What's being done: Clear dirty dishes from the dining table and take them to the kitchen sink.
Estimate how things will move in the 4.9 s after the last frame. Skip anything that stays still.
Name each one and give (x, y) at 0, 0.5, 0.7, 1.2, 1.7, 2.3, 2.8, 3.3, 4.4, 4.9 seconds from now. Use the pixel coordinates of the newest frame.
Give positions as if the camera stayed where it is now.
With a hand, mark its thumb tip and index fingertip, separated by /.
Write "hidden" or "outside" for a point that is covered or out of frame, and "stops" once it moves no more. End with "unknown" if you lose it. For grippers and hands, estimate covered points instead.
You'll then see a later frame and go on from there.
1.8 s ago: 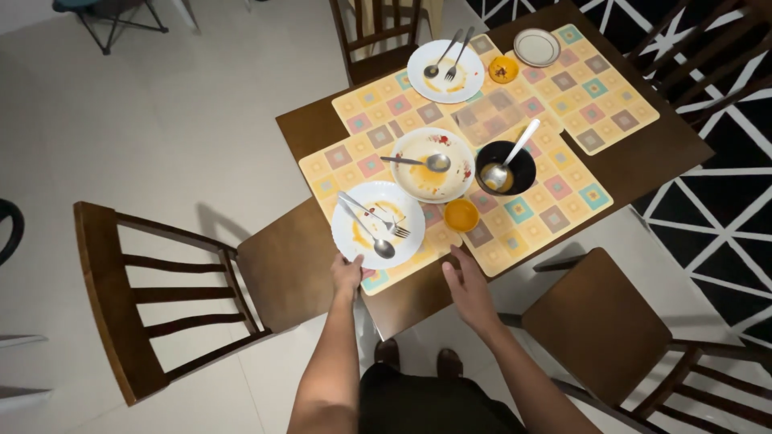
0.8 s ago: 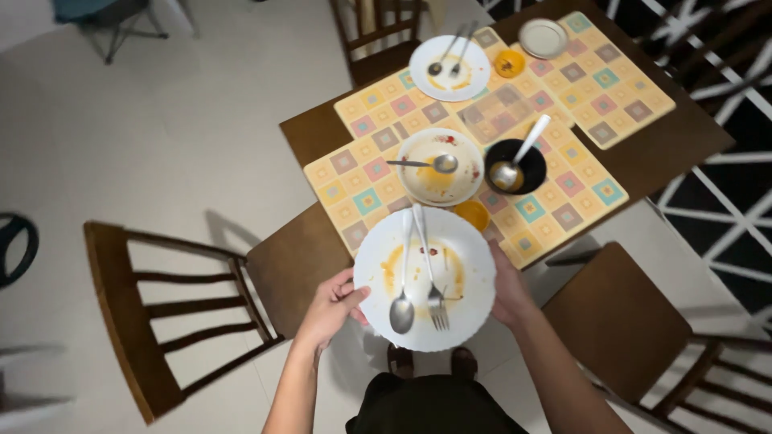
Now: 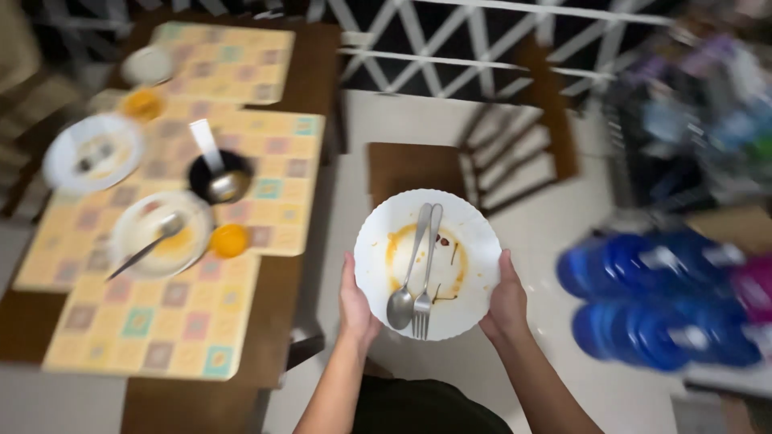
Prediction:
white scalloped dinner plate: (427, 264) (697, 372) outside outside outside outside outside outside outside outside
metal spoon and fork pair: (417, 272) (678, 369) outside outside outside outside outside outside outside outside
left hand: (347, 256)/(381, 242) (629, 309)/(650, 315) (747, 364)/(759, 379) outside outside outside outside outside outside outside
right hand: (507, 253)/(475, 244) outside/(758, 392) outside outside outside outside outside outside outside outside

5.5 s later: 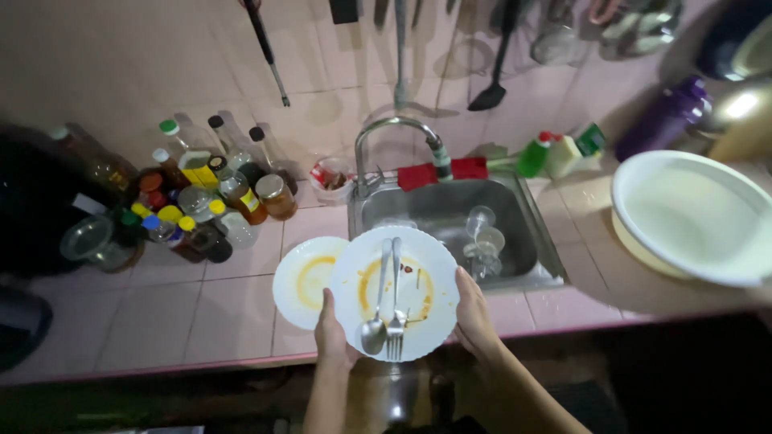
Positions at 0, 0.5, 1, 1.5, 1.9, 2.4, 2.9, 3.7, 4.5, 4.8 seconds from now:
white scalloped dinner plate: (394, 293) (379, 253) (372, 250) (357, 242) (333, 215) (322, 208) (316, 210) (313, 235) (316, 298) (317, 300)
metal spoon and fork pair: (388, 300) (373, 260) (371, 259) (350, 237) (361, 230) (342, 192) (342, 172) (388, 202) (406, 257) (400, 243)
left hand: (327, 289)/(351, 279) (313, 261)/(332, 253) (306, 250)/(328, 248) (298, 247)/(319, 243) (283, 239)/(296, 226) (275, 235)/(288, 220) (275, 236)/(283, 223) (266, 267)/(279, 248) (261, 328)/(279, 310) (262, 332)/(279, 323)
right hand: (464, 271)/(440, 265) (404, 214)/(395, 211) (370, 236)/(370, 238) (388, 217)/(376, 216) (391, 221)/(381, 219) (372, 186)/(365, 181) (368, 186)/(364, 174) (385, 201)/(386, 197) (408, 284)/(412, 283) (403, 264)/(406, 262)

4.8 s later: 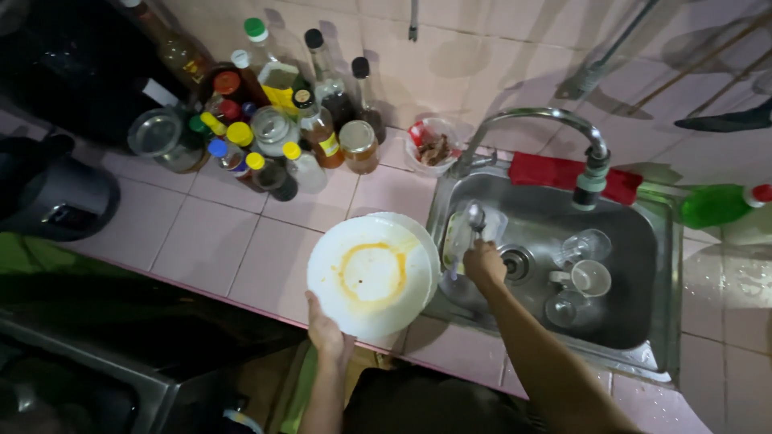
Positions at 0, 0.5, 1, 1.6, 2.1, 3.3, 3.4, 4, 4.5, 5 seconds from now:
white scalloped dinner plate: (369, 276) (380, 269) (386, 265) (382, 269) (382, 269) hidden hidden hidden hidden hidden
left hand: (305, 297)/(324, 286) (320, 281)/(341, 266) (333, 274)/(336, 285) (318, 291)/(312, 291) outside outside outside outside outside outside
right hand: (470, 256)/(475, 253) (439, 259)/(440, 251) (437, 258)/(440, 248) (446, 258)/(449, 237) (339, 387)/(318, 352) outside outside outside outside outside

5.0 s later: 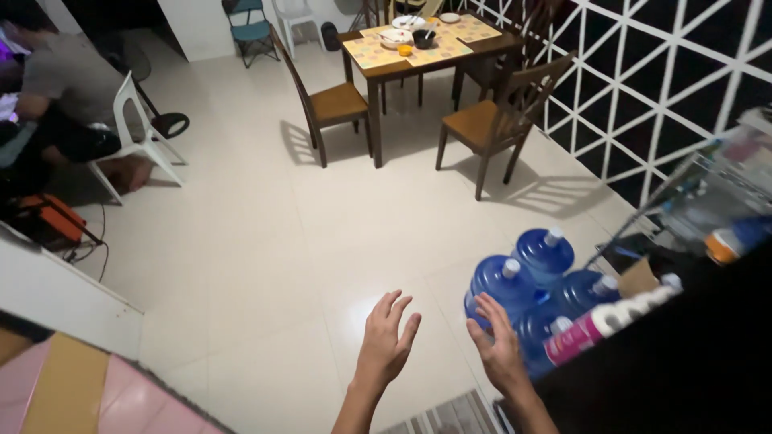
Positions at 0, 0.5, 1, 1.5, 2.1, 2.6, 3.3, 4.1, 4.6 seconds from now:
left hand: (417, 316)/(408, 298) (417, 191)/(409, 183) (402, 117)/(397, 113) (399, 64)/(397, 62) (413, 24)/(408, 22) (409, 4)/(405, 4) outside (401, 40)/(399, 43) (397, 35)/(395, 35)
right hand: (470, 322)/(477, 298) (459, 193)/(463, 182) (441, 121)/(445, 115) (424, 75)/(430, 70) (430, 32)/(435, 26) (427, 10)/(428, 11) outside outside outside

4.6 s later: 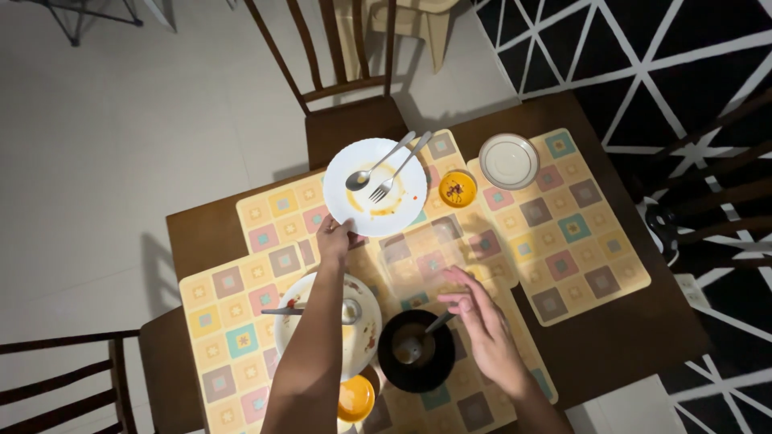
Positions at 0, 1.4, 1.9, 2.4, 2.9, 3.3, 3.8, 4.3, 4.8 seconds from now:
white scalloped dinner plate: (375, 187) (288, 431) outside outside outside outside hidden hidden hidden
metal spoon and fork pair: (388, 168) (305, 423) outside outside outside hidden hidden hidden hidden
left hand: (349, 220)/(344, 211) outside outside outside outside outside unknown
right hand: (462, 297)/(453, 266) (335, 369)/(322, 361) outside outside outside outside unknown

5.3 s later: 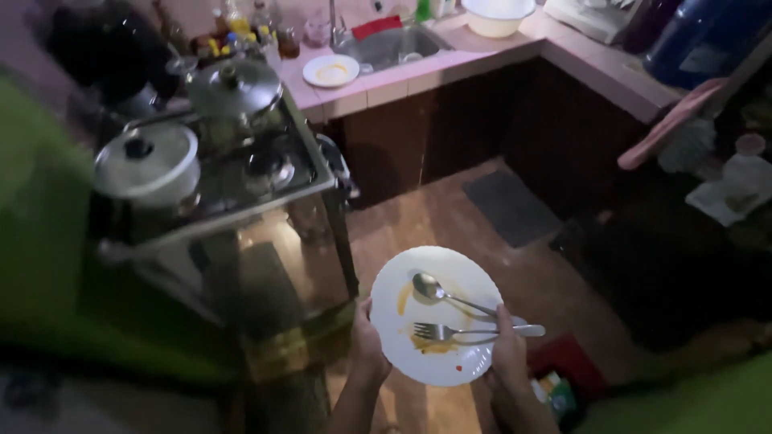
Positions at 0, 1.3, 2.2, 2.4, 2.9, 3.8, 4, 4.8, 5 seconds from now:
white scalloped dinner plate: (437, 316) (403, 88) (359, 41) (354, 45) (341, 43) (323, 44) (318, 34) stops
metal spoon and fork pair: (468, 318) (419, 84) (369, 37) (363, 37) (352, 34) (333, 16) (338, 16) (329, 18) (328, 9)
left hand: (367, 301)/(388, 292) (361, 72)/(378, 76) (325, 39)/(332, 50) (321, 41)/(327, 52) (311, 43)/(318, 51) (330, 63)/(326, 59) (332, 48)/(323, 45) (330, 46)/(317, 48) (332, 46)/(316, 50)
right hand: (504, 308)/(486, 309) (433, 68)/(425, 77) (381, 19)/(380, 25) (372, 12)/(370, 18) (363, 17)/(360, 23) (353, 11)/(350, 15) (355, 4)/(353, 10) (346, 10)/(349, 15) (341, 6)/(344, 13)

